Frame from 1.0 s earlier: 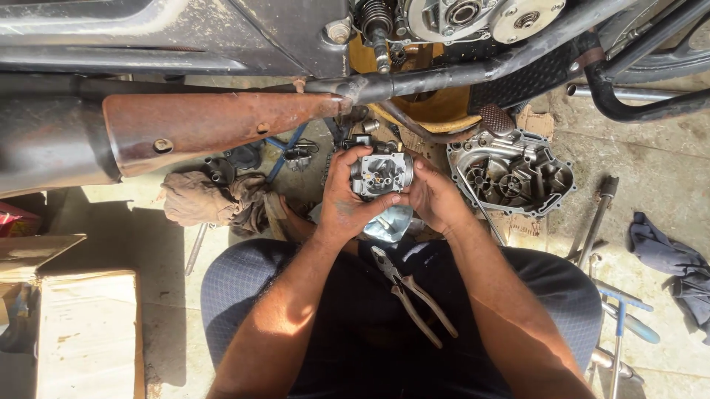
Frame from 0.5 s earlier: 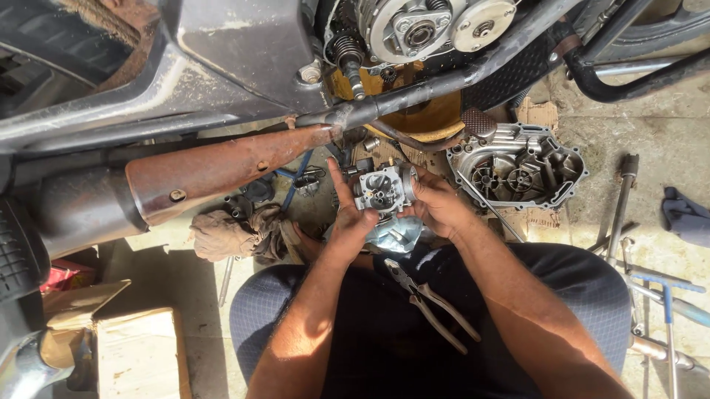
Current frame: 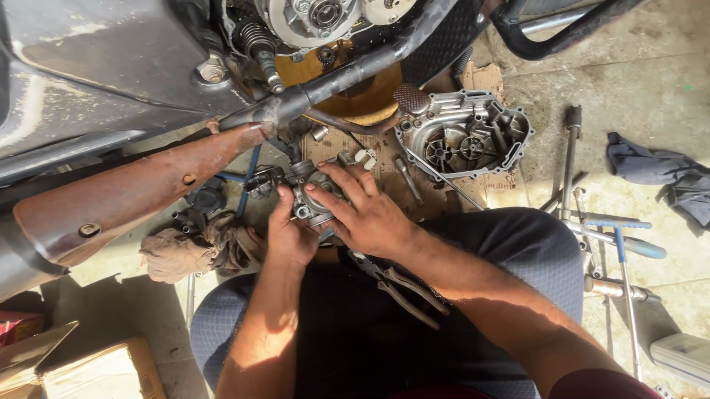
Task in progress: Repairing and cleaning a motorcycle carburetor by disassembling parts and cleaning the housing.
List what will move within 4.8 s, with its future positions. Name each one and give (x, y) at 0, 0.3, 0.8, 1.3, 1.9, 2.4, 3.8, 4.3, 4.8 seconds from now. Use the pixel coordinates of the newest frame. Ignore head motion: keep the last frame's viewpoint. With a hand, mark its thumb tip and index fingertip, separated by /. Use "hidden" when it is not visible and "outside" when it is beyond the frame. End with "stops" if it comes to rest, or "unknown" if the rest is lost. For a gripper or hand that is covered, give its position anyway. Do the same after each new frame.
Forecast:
metal carburetor body: (314, 197) (334, 210) (341, 202) (326, 214) (326, 214) (326, 214) (326, 214) (326, 214) (341, 207)
long screwdriver with pink handle: (463, 194) (463, 194) (505, 187) (574, 175) (553, 219) (464, 266) (558, 284) (566, 245) (485, 247)
left hand: (277, 185)/(311, 179) (317, 182)/(323, 187) (357, 192)/(317, 183) (435, 238)/(415, 176) (476, 293)/(490, 253) (469, 291)/(475, 254) (468, 313)/(476, 284) (484, 311)/(488, 273) (382, 223)/(344, 167)
right hand: (327, 224)/(308, 184) (357, 222)/(343, 188) (434, 157)/(440, 156) (649, 169)/(639, 150) (625, 191)/(591, 193) (672, 244)/(661, 238) (552, 293)/(563, 278) (503, 295)/(511, 280) (512, 338)/(512, 303)

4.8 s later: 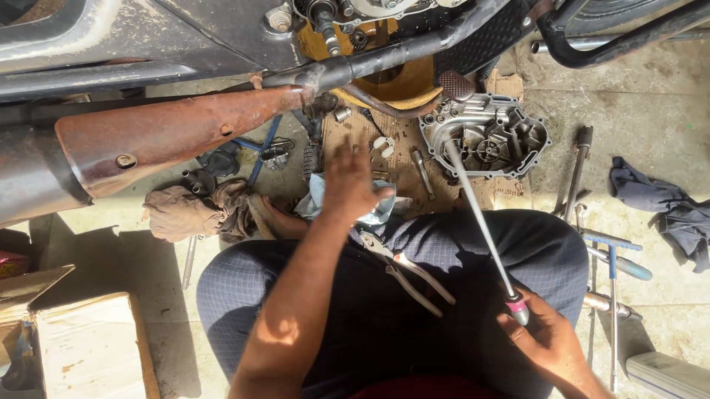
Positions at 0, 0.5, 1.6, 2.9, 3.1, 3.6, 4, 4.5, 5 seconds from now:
metal carburetor body: (366, 176) (380, 173) (422, 210) (422, 211) (423, 213) (421, 210) (421, 209) (420, 210) (385, 183)
long screwdriver with pink handle: (488, 238) (469, 262) (490, 306) (500, 306) (504, 303) (499, 304) (496, 298) (496, 295) (537, 280)
left hand: (398, 200)/(371, 140) (390, 206)/(353, 158) (438, 237)/(398, 190) (439, 234)/(404, 190) (440, 235)/(404, 191) (438, 234)/(402, 191) (437, 233)/(402, 191) (433, 233)/(400, 191) (397, 184)/(375, 163)
right hand: (505, 324)/(507, 292) (518, 346)/(517, 307) (540, 381)/(538, 344) (572, 373)/(562, 371) (579, 374)/(566, 356) (560, 376)/(559, 353) (553, 353)/(553, 362) (544, 349)/(554, 347) (574, 351)/(580, 349)

